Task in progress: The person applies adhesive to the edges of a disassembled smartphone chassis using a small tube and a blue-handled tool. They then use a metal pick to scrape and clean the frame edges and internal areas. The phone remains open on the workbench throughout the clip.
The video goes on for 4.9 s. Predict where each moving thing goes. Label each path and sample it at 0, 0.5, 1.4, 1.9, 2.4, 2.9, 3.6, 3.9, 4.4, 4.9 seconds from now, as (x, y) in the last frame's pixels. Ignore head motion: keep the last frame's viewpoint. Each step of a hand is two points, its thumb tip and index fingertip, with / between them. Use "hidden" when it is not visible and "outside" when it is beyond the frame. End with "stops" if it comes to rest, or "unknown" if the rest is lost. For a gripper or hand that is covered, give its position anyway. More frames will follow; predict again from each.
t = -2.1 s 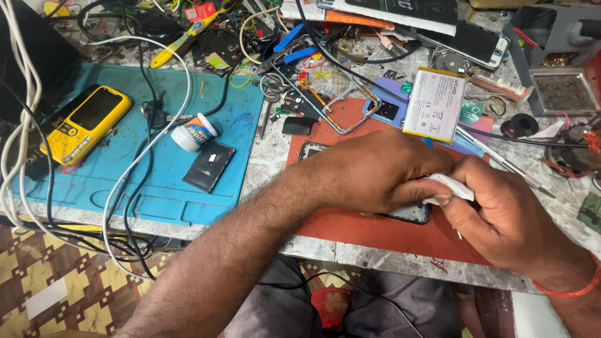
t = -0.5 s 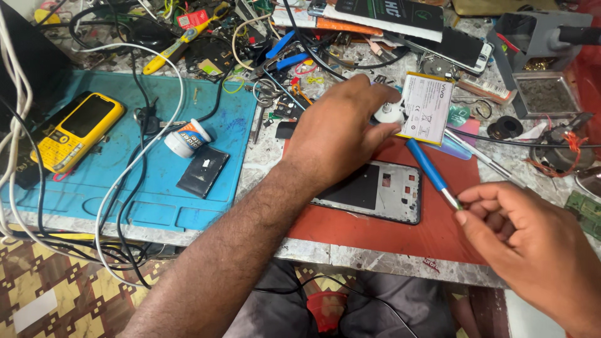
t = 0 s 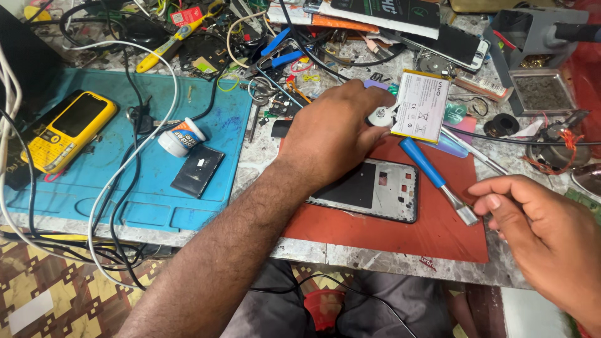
white crumpled glue tube: (382, 116) (372, 96) (375, 111) (376, 112) (377, 112) (378, 112) (378, 112) (378, 112) (378, 111) (383, 121)
blue-handled metal tool: (439, 182) (448, 172) (445, 143) (441, 147) stops
left hand: (386, 135)/(388, 100) (378, 114)/(375, 83) (384, 130)/(378, 96) (385, 130)/(381, 96) (385, 129)/(380, 95) (386, 130)/(383, 96) (386, 128)/(384, 95) (385, 129)/(383, 94) (385, 128)/(383, 94) (388, 137)/(388, 108)
right hand: (490, 197)/(477, 192) (477, 193)/(484, 184) (442, 176)/(446, 171) (436, 179)/(438, 175) (429, 204)/(428, 196) (435, 200)/(433, 196) (419, 206)/(430, 200) (417, 200)/(438, 195) (439, 202)/(437, 190) (447, 218)/(428, 203)

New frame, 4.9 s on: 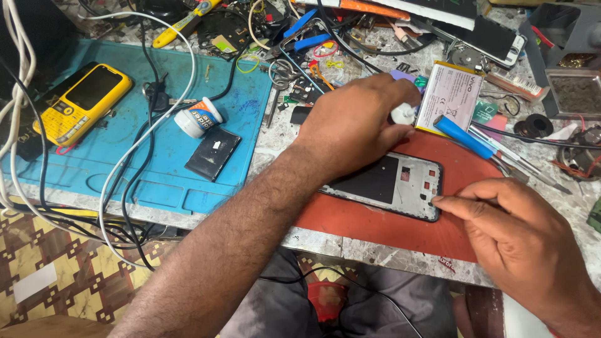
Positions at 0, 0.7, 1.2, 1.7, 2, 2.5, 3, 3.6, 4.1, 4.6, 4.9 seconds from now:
white crumpled glue tube: (404, 115) (407, 119) (408, 122) (398, 119) (421, 118) (477, 118) (479, 121) (481, 126) (484, 126) (483, 126) (478, 123)
left hand: (408, 132)/(411, 102) (412, 139)/(412, 106) (413, 143)/(415, 112) (406, 137)/(408, 106) (434, 142)/(433, 101) (395, 95)/(401, 76) (418, 109)/(427, 112) (419, 105)/(426, 122) (420, 104)/(427, 122) (422, 107)/(426, 124) (429, 115)/(433, 108)
right hand: (462, 219)/(444, 203) (439, 231)/(442, 212) (438, 230)/(438, 208) (437, 201)/(438, 182) (425, 158)/(451, 97) (461, 128)/(472, 96) (473, 130)/(476, 102) (481, 135)/(482, 107) (485, 137)/(483, 109) (480, 137)/(480, 108) (475, 133)/(474, 103)

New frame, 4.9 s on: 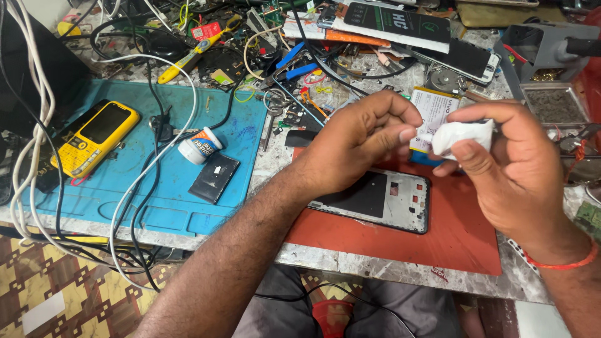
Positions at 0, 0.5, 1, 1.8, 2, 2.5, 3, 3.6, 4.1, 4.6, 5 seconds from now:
white crumpled glue tube: (460, 137) (440, 144) (450, 146) (434, 144) (440, 126) (429, 144) (439, 157) (448, 137) (434, 128) (434, 151) (446, 147)
left hand: (414, 131)/(419, 125) (413, 142)/(410, 127) (416, 153)/(410, 143) (410, 134)/(406, 129) (404, 130)/(401, 123) (411, 125)/(408, 118) (416, 144)/(411, 145) (413, 133)/(409, 135) (399, 112)/(394, 112) (404, 130)/(402, 125) (415, 151)/(415, 143)
right hand: (458, 146)/(455, 118) (421, 178)/(434, 117) (477, 142)/(467, 99) (456, 151)/(464, 110) (463, 163)/(470, 114) (466, 143)/(453, 105) (466, 135)/(478, 107) (436, 156)/(466, 115) (462, 167)/(420, 164) (469, 134)/(444, 102) (475, 129)/(438, 152)

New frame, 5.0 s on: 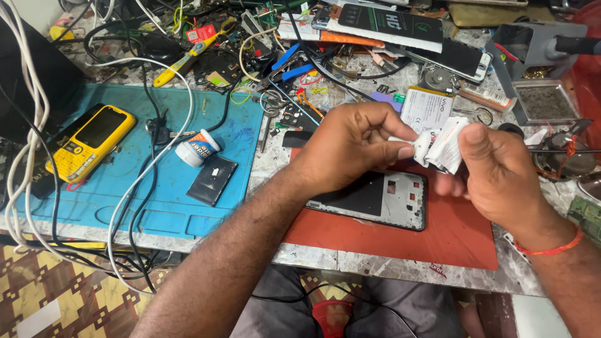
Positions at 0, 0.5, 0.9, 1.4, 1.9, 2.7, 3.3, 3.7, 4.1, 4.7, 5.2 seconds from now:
white crumpled glue tube: (441, 146) (428, 137) (431, 140) (430, 125) (433, 136) (385, 115) (380, 102) stops
blue-handled metal tool: (422, 158) (422, 158) (422, 158) (422, 158) (422, 158) (444, 160) (507, 164) (498, 146) (522, 189) (482, 153) (456, 155)
grey and black smartphone chassis: (366, 196) (366, 196) (366, 196) (366, 196) (366, 196) (366, 196) (368, 197) (353, 186) (381, 191) (378, 215) (380, 214)
left hand: (411, 150)/(411, 142) (399, 137)/(399, 128) (401, 138)/(402, 126) (399, 139)/(398, 132) (398, 132)/(396, 125) (367, 124)/(362, 110) (363, 214)/(384, 168) (386, 178)/(376, 164) (392, 161)/(388, 139) (381, 175)/(378, 147) (384, 173)/(379, 146)
right hand: (469, 127)/(434, 150) (451, 132)/(442, 116) (475, 127)/(431, 160) (458, 144)/(437, 134) (496, 138)/(472, 88) (453, 160)/(458, 148) (487, 191)/(479, 177) (482, 191)/(466, 169) (489, 193)/(486, 174) (442, 183)/(433, 178) (423, 181)/(423, 176)

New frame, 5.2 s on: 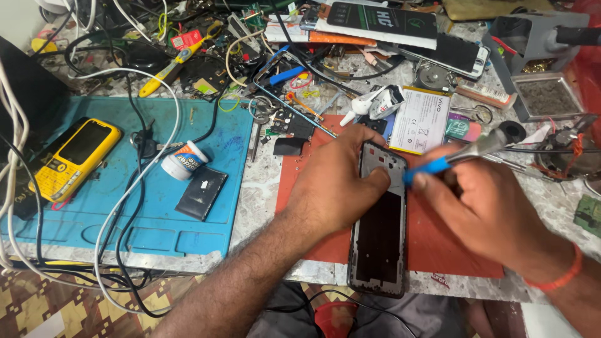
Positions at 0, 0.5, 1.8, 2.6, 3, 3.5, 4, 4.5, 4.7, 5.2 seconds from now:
blue-handled metal tool: (454, 159) (446, 186) (430, 216) (446, 219) (434, 260) (446, 260) (468, 160) (445, 210) (445, 144) (442, 150)
right hand: (423, 182)/(423, 178) (422, 211)/(426, 210) (400, 244)/(411, 245) (418, 244)/(424, 240) (405, 287)/(412, 280) (422, 276)/(424, 260) (430, 181)/(426, 173) (417, 234)/(422, 228) (414, 159)/(419, 156) (421, 170)/(428, 163)

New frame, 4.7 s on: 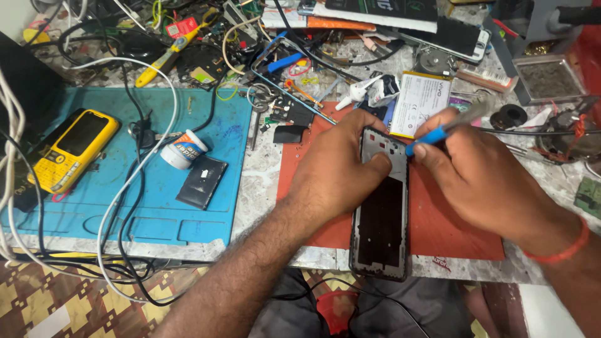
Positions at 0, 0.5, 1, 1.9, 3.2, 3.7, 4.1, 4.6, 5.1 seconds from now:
blue-handled metal tool: (445, 130) (442, 136) (474, 208) (469, 225) (450, 233) (450, 241) (468, 258) (428, 268) (442, 259)
grey and black smartphone chassis: (381, 204) (381, 203) (380, 203) (371, 157) (378, 156) (380, 156) (379, 155) (384, 153) (384, 153)
left hand: (385, 161)/(376, 128) (389, 157)/(381, 125) (384, 159)/(378, 133) (367, 122)/(351, 84) (376, 124)/(356, 90) (377, 125)/(357, 89) (379, 124)/(355, 88) (382, 126)/(360, 89) (379, 122)/(358, 87)
right hand: (414, 145)/(419, 142) (421, 156)/(428, 150) (473, 228)/(460, 240) (422, 234)/(426, 220) (409, 236)/(415, 233) (409, 234)/(415, 228) (414, 252)/(416, 243) (388, 261)/(395, 244) (394, 245)/(400, 236)

